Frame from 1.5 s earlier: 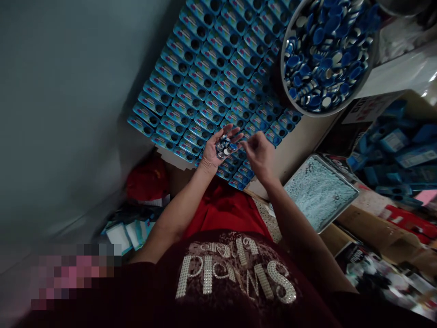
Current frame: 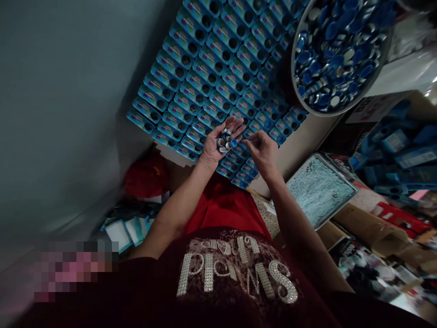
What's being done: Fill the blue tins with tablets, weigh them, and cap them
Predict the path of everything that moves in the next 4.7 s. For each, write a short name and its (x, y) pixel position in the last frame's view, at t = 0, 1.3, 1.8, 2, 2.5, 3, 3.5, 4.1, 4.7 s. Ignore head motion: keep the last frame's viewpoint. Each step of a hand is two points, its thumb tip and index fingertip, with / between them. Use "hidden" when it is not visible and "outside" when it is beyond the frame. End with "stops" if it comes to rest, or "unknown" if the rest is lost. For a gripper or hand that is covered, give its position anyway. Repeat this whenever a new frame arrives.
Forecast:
handful of blue and silver caps: (226, 141) (229, 145) (228, 147) (224, 148) (223, 154) (225, 158) (211, 156) (209, 165) (205, 173)
left hand: (223, 125)/(232, 119) (227, 130)/(235, 119) (227, 134)/(235, 125) (222, 133)/(232, 125) (222, 142)/(231, 132) (228, 146)/(238, 141) (212, 146)/(222, 136) (211, 154)/(221, 148) (209, 161)/(220, 154)
right hand: (241, 142)/(241, 141) (230, 155)/(225, 150) (246, 160)/(243, 158) (240, 161)/(241, 161) (239, 152)/(237, 149) (238, 153)/(237, 149) (241, 164)/(240, 162) (237, 164)/(240, 160) (235, 169)/(234, 169)

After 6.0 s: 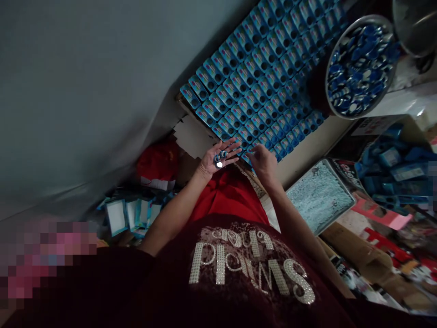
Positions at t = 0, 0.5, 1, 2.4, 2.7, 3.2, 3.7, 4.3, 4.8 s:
handful of blue and silver caps: (220, 159) (226, 168) (218, 159) (223, 150) (224, 146) (228, 142) (228, 139) (231, 149) (234, 142)
left hand: (222, 143)/(235, 140) (225, 153)/(237, 149) (216, 143)/(228, 139) (215, 130)/(230, 122) (217, 129)/(228, 120) (224, 127)/(234, 120) (218, 122)/(235, 113) (229, 132)/(244, 129) (227, 120)/(245, 116)
right hand: (243, 155)/(247, 156) (237, 166)/(235, 162) (243, 151)/(245, 147) (247, 145)/(251, 141) (237, 147)/(241, 148) (252, 145)/(249, 145) (252, 141)/(255, 135) (252, 146)/(250, 145) (258, 136)/(262, 132)

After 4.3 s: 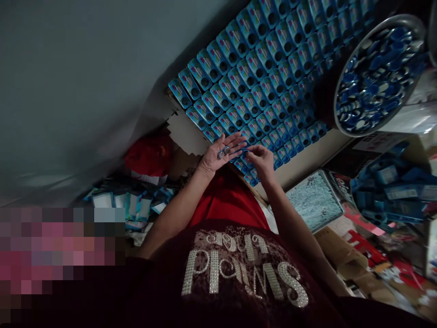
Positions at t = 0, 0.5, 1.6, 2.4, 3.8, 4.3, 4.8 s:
handful of blue and silver caps: (223, 152) (227, 145) (232, 141) hidden hidden hidden hidden
handful of blue and silver caps: hidden hidden hidden hidden (364, 81) (371, 66) (274, 101)
left hand: (223, 133)/(240, 131) (221, 121)/(241, 118) (226, 114)/(247, 114) (234, 112)/(249, 111) (355, 79)/(374, 71) (390, 42)/(392, 67) (282, 92)/(286, 90)
right hand: (246, 151)/(245, 150) (254, 139)/(259, 135) (258, 132)/(262, 130) (265, 133)/(263, 133) (362, 91)/(363, 81) unknown

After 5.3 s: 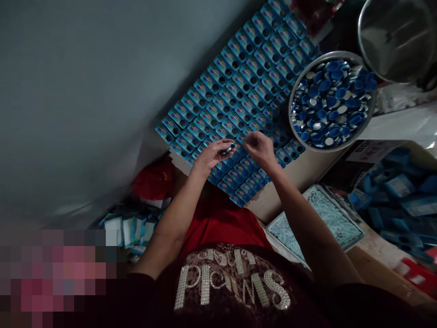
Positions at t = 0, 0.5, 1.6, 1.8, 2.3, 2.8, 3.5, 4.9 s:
handful of blue and silver caps: (228, 149) (237, 157) (232, 153) (225, 150) (223, 150) (226, 159) (215, 156) (209, 156)
left hand: (231, 146)/(231, 143) (243, 146)/(242, 149) (237, 138)/(235, 145) (229, 136)/(228, 142) (224, 144)/(228, 138) (229, 151)/(232, 149) (214, 149)/(221, 141) (207, 145)/(211, 143)
right hand: (242, 147)/(241, 143) (255, 142)/(253, 141) (247, 135)/(243, 132) (247, 125)/(244, 124) (240, 124)/(242, 125) (235, 150)/(229, 149) (236, 131)/(239, 128) (225, 138)/(226, 137)

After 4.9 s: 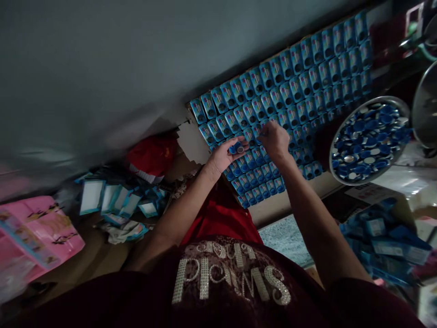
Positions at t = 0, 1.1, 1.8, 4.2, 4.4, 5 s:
handful of blue and silver caps: (236, 149) (227, 149) hidden hidden hidden hidden
handful of blue and silver caps: hidden hidden hidden (369, 140) (361, 130) (268, 135)
small blue cap: hidden hidden hidden hidden (398, 132) (370, 169)
left hand: (238, 137)/(243, 137) (235, 146)/(233, 145) (237, 151)/(237, 151) (391, 126)/(383, 131) (383, 121)/(385, 120) unknown
right hand: (256, 136)/(258, 135) (255, 141)/(258, 134) (248, 148)/(245, 147) (362, 141)/(366, 133) (393, 140)/(397, 132) (368, 168)/(360, 159)

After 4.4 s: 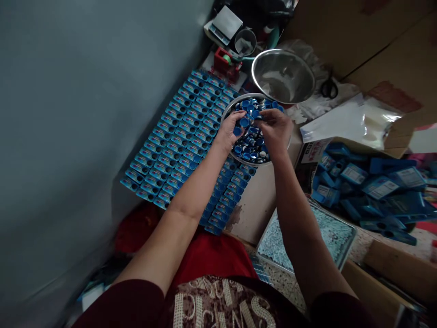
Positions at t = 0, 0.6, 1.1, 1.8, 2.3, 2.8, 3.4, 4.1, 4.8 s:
handful of blue and silver caps: (241, 126) (177, 172) (124, 210) (156, 220) (156, 220) (156, 221) (151, 222) (150, 222) (157, 217)
small blue cap: (256, 115) (263, 147) (180, 195) (177, 196) hidden hidden hidden hidden hidden
right hand: (258, 121)/(257, 114) (259, 148)/(255, 144) (180, 196)/(179, 196) (176, 195)/(175, 191) (153, 221)/(161, 216) (164, 212)/(171, 199) unknown

